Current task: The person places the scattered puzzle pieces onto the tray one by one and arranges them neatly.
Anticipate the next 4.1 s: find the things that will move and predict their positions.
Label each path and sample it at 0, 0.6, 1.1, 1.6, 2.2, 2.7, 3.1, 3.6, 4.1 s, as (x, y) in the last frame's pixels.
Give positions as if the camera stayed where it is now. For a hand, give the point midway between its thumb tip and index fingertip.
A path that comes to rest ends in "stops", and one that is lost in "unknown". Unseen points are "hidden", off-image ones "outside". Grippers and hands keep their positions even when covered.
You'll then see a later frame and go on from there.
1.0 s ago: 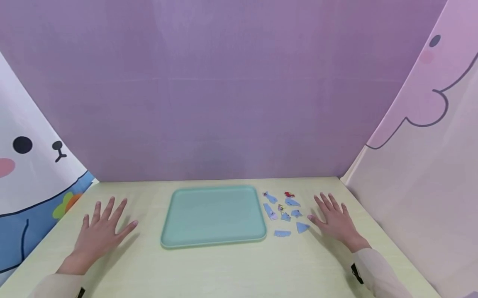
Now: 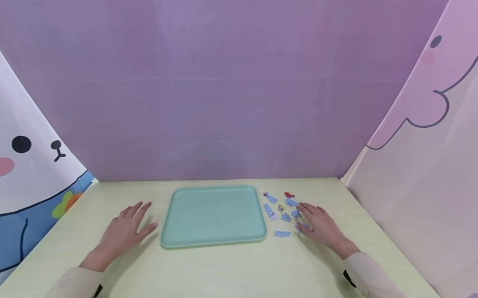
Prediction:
plain blue oblong puzzle piece: (282, 234) (282, 234) (282, 234) (282, 234) (281, 233) (280, 234) (280, 234) (282, 233) (279, 225)
left hand: (151, 214) (160, 219) (165, 223) (168, 225) stops
right hand: (296, 218) (287, 226) (284, 233) (282, 236) (281, 236) (281, 236) (281, 236) (281, 234) (280, 228)

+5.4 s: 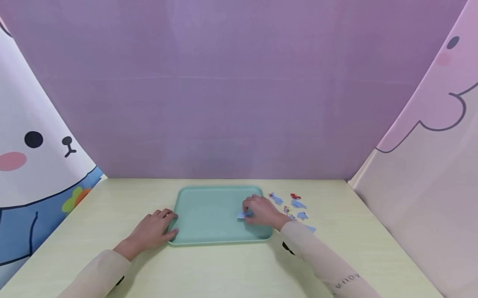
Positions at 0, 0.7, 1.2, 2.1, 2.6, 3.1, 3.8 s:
plain blue oblong puzzle piece: hidden (224, 208) (210, 203) (195, 199) stops

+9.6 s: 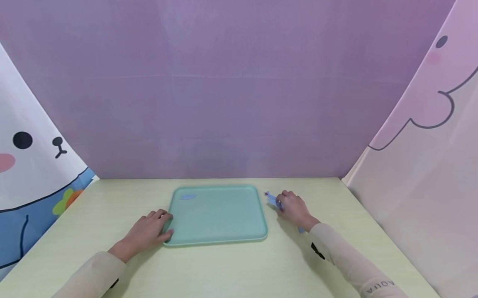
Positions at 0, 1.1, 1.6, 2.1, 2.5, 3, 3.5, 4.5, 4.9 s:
long blue and lilac puzzle piece: (275, 203) (253, 200) (238, 203) (228, 203) (219, 199) (214, 197) stops
right hand: (278, 208) (255, 204) (240, 206) (230, 206) (221, 201) (216, 199) stops

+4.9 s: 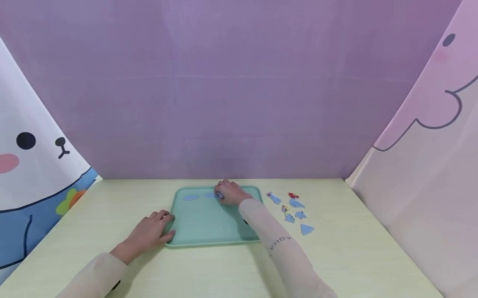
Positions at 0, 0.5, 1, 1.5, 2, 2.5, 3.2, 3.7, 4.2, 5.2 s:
right hand: (216, 198) (225, 196) (238, 196) (253, 195) (267, 198) (271, 200) (273, 201) (273, 201) (273, 202) (269, 194)

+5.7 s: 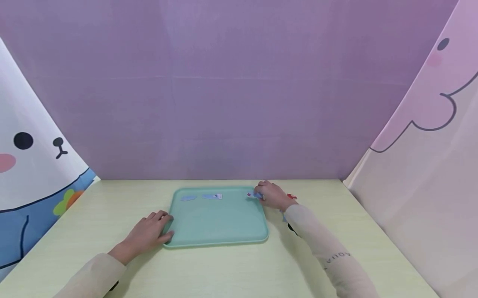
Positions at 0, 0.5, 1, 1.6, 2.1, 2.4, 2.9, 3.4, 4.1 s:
blue puzzle piece with red tip: (255, 195) (241, 199) (236, 197) stops
right hand: (255, 198) (243, 200) (237, 198) (237, 198) (238, 197) (240, 197) (248, 199) (261, 204) (278, 213)

